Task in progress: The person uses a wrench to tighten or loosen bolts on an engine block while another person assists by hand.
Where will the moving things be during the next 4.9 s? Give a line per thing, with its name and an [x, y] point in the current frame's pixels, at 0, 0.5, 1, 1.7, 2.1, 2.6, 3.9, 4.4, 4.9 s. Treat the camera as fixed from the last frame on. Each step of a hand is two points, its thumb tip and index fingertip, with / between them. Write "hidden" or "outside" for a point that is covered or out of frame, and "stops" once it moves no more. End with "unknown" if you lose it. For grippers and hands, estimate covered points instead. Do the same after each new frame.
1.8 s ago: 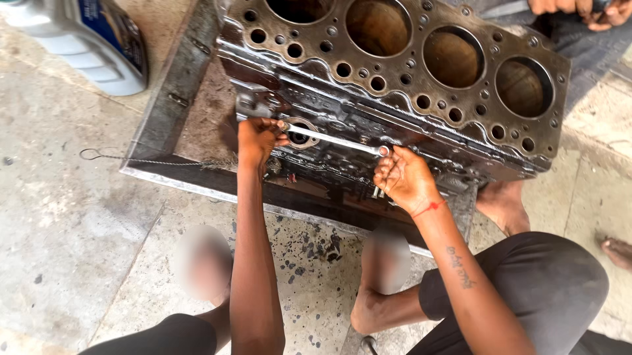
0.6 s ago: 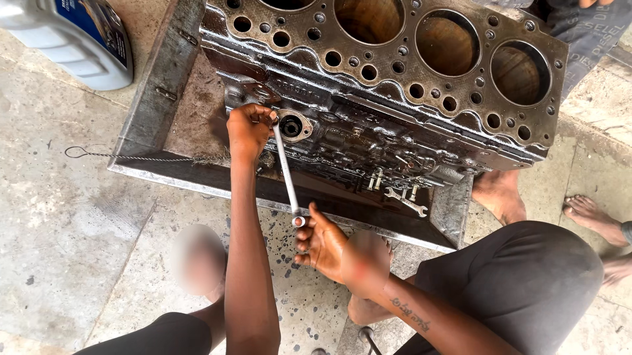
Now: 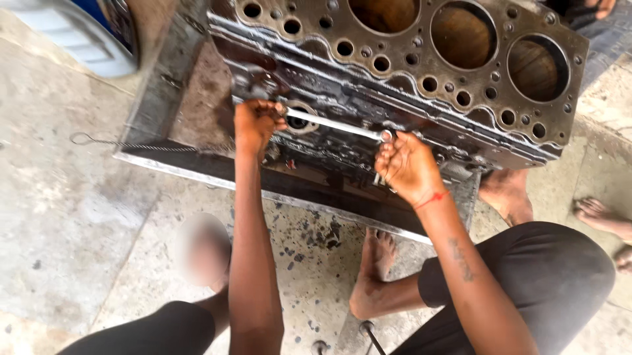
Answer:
long silver ring wrench: [334, 124] [324, 144] [287, 167] [332, 129] [331, 131] [298, 161] [324, 140] [295, 165] [329, 132]
right hand: [394, 132]/[389, 140] [372, 165]/[370, 181] [311, 199]/[293, 222] [385, 135]/[384, 148] [385, 135]/[384, 150] [325, 195]/[322, 213] [375, 151]/[373, 170] [315, 201]/[315, 217] [388, 140]/[377, 148]

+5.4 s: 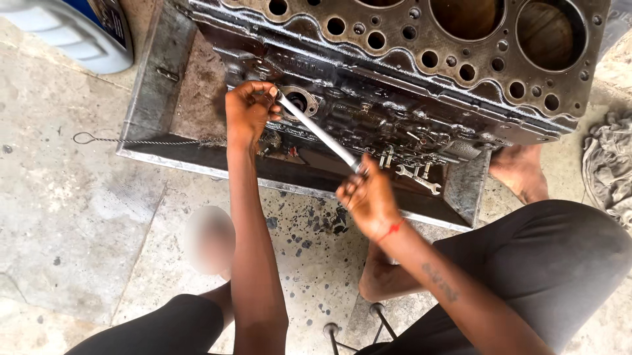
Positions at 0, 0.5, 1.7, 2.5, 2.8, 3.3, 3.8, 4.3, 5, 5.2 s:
long silver ring wrench: [319, 133] [279, 154] [282, 154] [315, 129] [290, 156] [282, 152] [330, 109] [304, 147] [279, 157] [293, 152]
right hand: [367, 157]/[364, 174] [294, 192]/[287, 211] [303, 188]/[289, 211] [365, 152]/[362, 171] [306, 194]/[301, 211] [301, 187]/[288, 213] [397, 112]/[392, 119] [337, 185]/[333, 199] [300, 192]/[279, 216] [314, 185]/[305, 205]

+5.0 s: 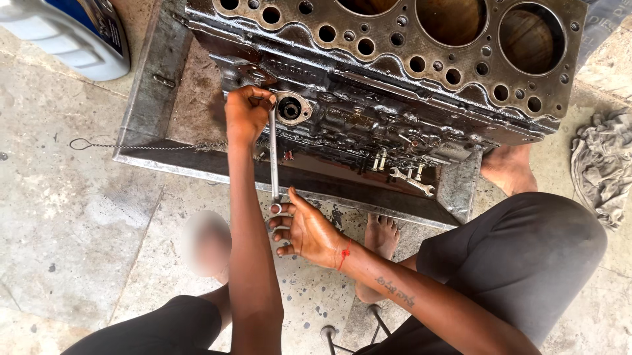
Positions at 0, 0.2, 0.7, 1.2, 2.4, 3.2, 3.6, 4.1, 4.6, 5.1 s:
long silver ring wrench: [274, 156] [287, 151] [319, 119] [278, 156] [271, 152] [278, 149] [310, 131] [315, 120] [270, 154] [285, 153]
right hand: [294, 188]/[274, 213] [308, 182]/[299, 203] [375, 127]/[373, 142] [305, 185]/[286, 213] [296, 180]/[272, 214] [277, 194]/[283, 210] [350, 156]/[343, 155] [374, 135]/[371, 156] [284, 197]/[270, 214] [298, 184]/[303, 208]

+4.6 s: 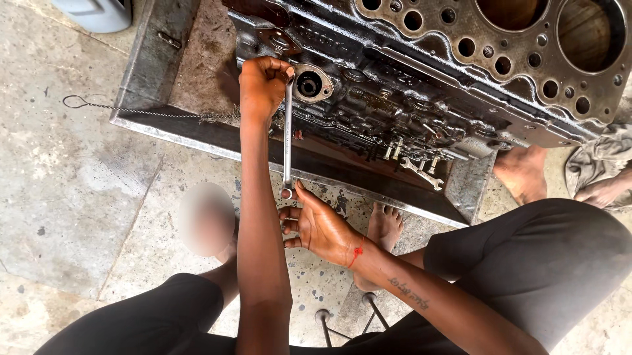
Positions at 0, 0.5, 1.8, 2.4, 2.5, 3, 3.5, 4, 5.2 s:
long silver ring wrench: [288, 135] [303, 135] [314, 129] [347, 91] [351, 88] [307, 132] [301, 133] [342, 98] [345, 98]
right hand: [303, 183]/[286, 199] [316, 169]/[319, 195] [337, 165]/[340, 184] [415, 106]/[409, 114] [420, 98]/[411, 110] [341, 168]/[331, 190] [330, 161]/[310, 189] [406, 115]/[396, 131] [418, 112]/[409, 121]

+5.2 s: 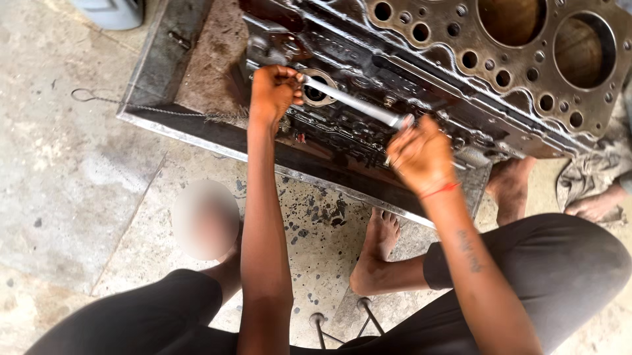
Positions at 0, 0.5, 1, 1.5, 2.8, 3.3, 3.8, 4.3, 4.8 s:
long silver ring wrench: [354, 102] [321, 135] [298, 137] [296, 139] [354, 109] [338, 140] [318, 136] [313, 136] [306, 136]
left hand: [300, 77]/[302, 77] [303, 72]/[305, 71] [303, 74]/[303, 73] [306, 75]/[307, 78] [297, 75]/[302, 76] [297, 84]/[289, 94] [299, 75]/[291, 78] [310, 71]/[303, 75] [310, 72]/[311, 74]
right hand: [424, 118]/[416, 127] [356, 174]/[347, 192] [320, 171]/[297, 197] [320, 166]/[291, 200] [411, 124]/[402, 142] [379, 154]/[380, 172] [350, 171]/[344, 188] [339, 166]/[327, 194] [330, 173]/[307, 196]

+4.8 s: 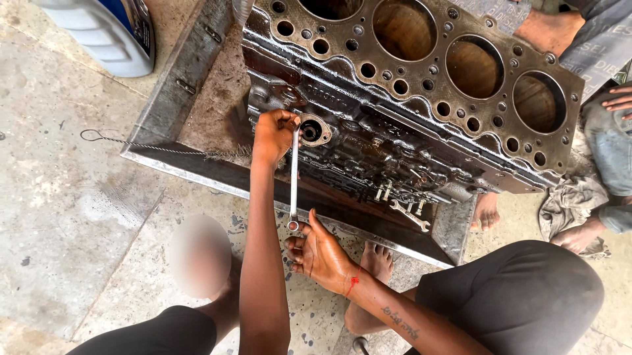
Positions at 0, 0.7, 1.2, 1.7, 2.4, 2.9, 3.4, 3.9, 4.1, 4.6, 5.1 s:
long silver ring wrench: [294, 176] [331, 153] [300, 173] [310, 174] [331, 171] [302, 178] [322, 172] [338, 163] [314, 179] [299, 182] [318, 177]
right hand: [316, 209]/[295, 231] [376, 170]/[376, 191] [311, 213]/[310, 229] [324, 215]/[321, 223] [370, 200]/[366, 218] [313, 211]/[312, 230] [348, 197]/[340, 206] [386, 186]/[377, 204] [345, 211]/[336, 231] [326, 207]/[302, 237] [346, 202]/[332, 219]

